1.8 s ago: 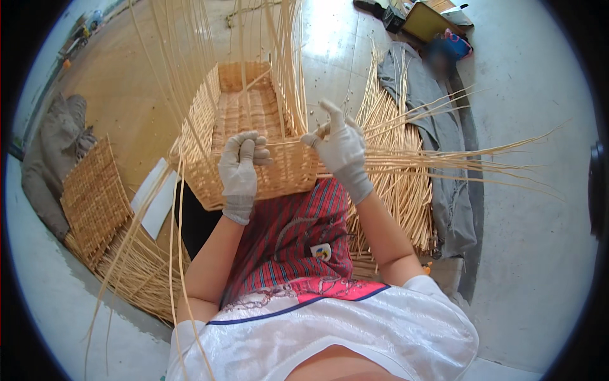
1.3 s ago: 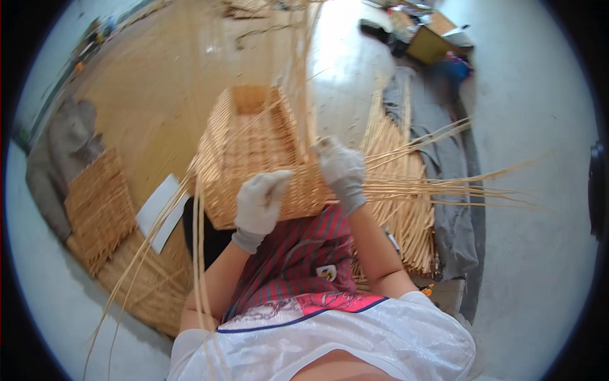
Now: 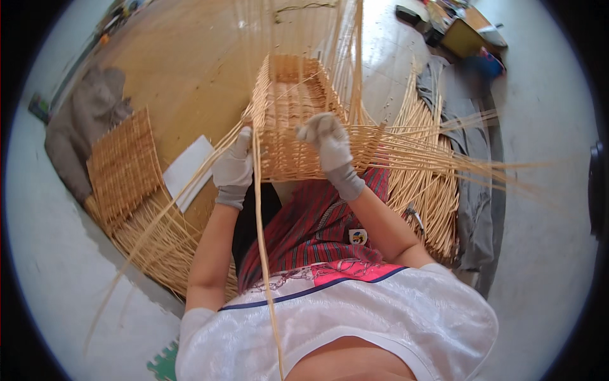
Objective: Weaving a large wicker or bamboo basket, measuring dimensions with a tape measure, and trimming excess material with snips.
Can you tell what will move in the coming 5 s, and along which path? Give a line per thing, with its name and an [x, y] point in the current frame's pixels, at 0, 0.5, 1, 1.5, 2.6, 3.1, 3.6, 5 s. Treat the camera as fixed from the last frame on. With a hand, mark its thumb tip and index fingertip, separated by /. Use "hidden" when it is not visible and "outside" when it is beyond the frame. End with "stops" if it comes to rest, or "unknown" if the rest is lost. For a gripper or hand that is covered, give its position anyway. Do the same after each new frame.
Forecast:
left hand: [255, 150]/[246, 133] [285, 154]/[279, 120] [325, 144]/[332, 114] [241, 142]/[234, 139] [245, 131]/[242, 109] [258, 132]/[261, 118] [263, 129]/[259, 119] [312, 122]/[310, 103]
right hand: [319, 117]/[310, 118] [314, 83]/[320, 54] [373, 95]/[371, 72] [297, 175]/[288, 162] [231, 164]/[223, 160] [252, 184]/[248, 172] [277, 85]/[278, 55] [380, 116]/[390, 104]

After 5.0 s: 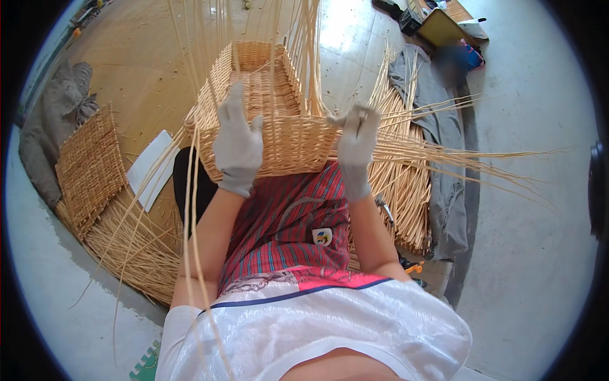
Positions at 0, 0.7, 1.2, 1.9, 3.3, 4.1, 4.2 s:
rectangular wicker basket: [262, 116] [257, 119] [259, 117] [251, 115] stops
left hand: [264, 115]/[262, 95] [296, 140]/[311, 113] [201, 140]/[194, 129] [243, 154]/[231, 119] [266, 131]/[266, 105] [212, 134]/[197, 102] [209, 136]/[199, 103]
right hand: [342, 107]/[354, 93] [377, 83]/[396, 63] [220, 119]/[222, 111] [267, 96]/[262, 89] [311, 111]/[304, 114] [225, 193]/[207, 185] [229, 191]/[210, 183]

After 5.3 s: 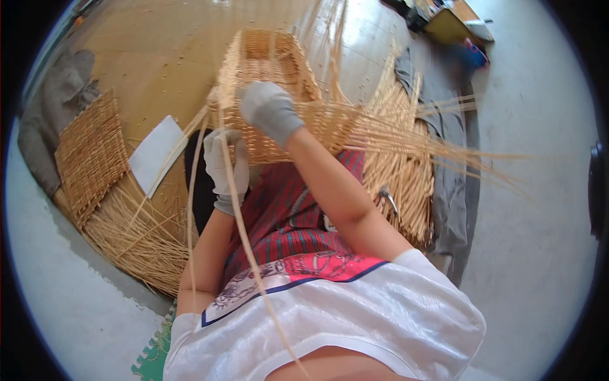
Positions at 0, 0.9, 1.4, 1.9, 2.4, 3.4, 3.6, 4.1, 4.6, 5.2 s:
left hand: [240, 138]/[228, 126] [319, 127]/[331, 97] [219, 134]/[213, 120] [225, 121]/[209, 107] [235, 129]/[218, 127] [245, 123]/[255, 98] [249, 106]/[264, 79] [292, 117]/[307, 85] [326, 99]/[327, 79] [244, 116]/[237, 109]
right hand: [245, 101]/[252, 101] [384, 91]/[397, 78] [228, 60]/[258, 61] [239, 53]/[238, 44] [258, 61]/[241, 53] [309, 101]/[301, 99] [289, 73]/[285, 53] [339, 69]/[346, 42] [411, 130]/[427, 115] [334, 120]/[347, 102]

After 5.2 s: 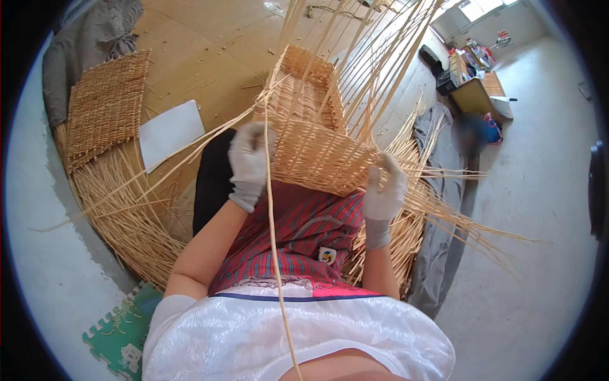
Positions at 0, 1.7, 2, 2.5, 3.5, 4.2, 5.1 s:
left hand: [280, 132]/[276, 122] [266, 112]/[257, 103] [261, 113]/[247, 111] [321, 150]/[334, 122] [255, 123]/[247, 107] [292, 145]/[303, 113] [246, 113]/[241, 113]
right hand: [361, 163]/[378, 151] [326, 115]/[320, 110] [330, 104]/[353, 82] [397, 144]/[410, 132] [237, 163]/[230, 148] [366, 133]/[370, 122] [276, 163]/[271, 144]

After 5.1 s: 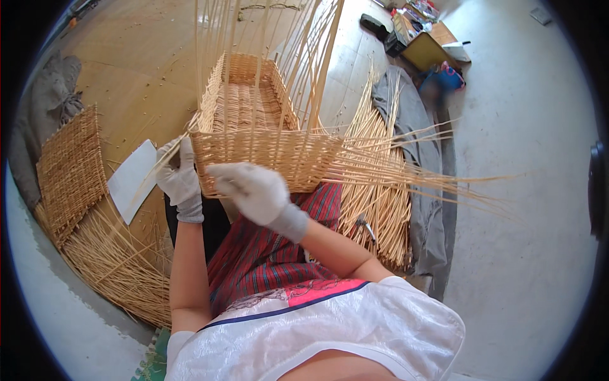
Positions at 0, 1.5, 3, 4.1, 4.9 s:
rectangular wicker basket: [259, 131] [249, 130] [240, 130] [239, 129] [236, 135]
left hand: [188, 144]/[184, 146] [266, 154]/[267, 125] [213, 141]/[201, 127] [213, 138]/[201, 122] [206, 132]/[210, 118]
right hand: [227, 186]/[217, 170] [275, 85]/[282, 60] [276, 132]/[266, 131] [206, 195]/[194, 187] [256, 107]/[253, 85]

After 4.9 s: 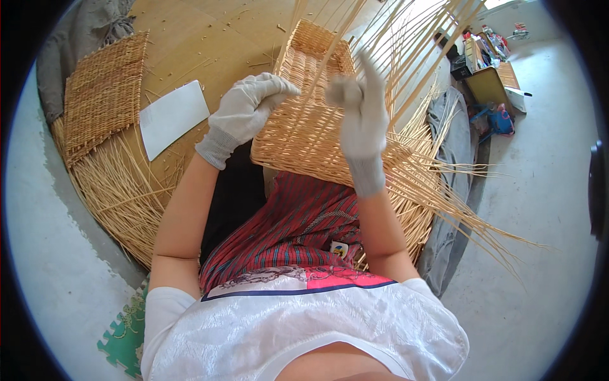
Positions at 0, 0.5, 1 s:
rectangular wicker basket: [314, 112] [343, 120] [344, 92]
left hand: [282, 97]/[291, 84] [313, 98]/[324, 84] [311, 51]/[323, 38]
right hand: [349, 94]/[353, 69] [335, 259]/[328, 243] [332, 260]/[334, 242]

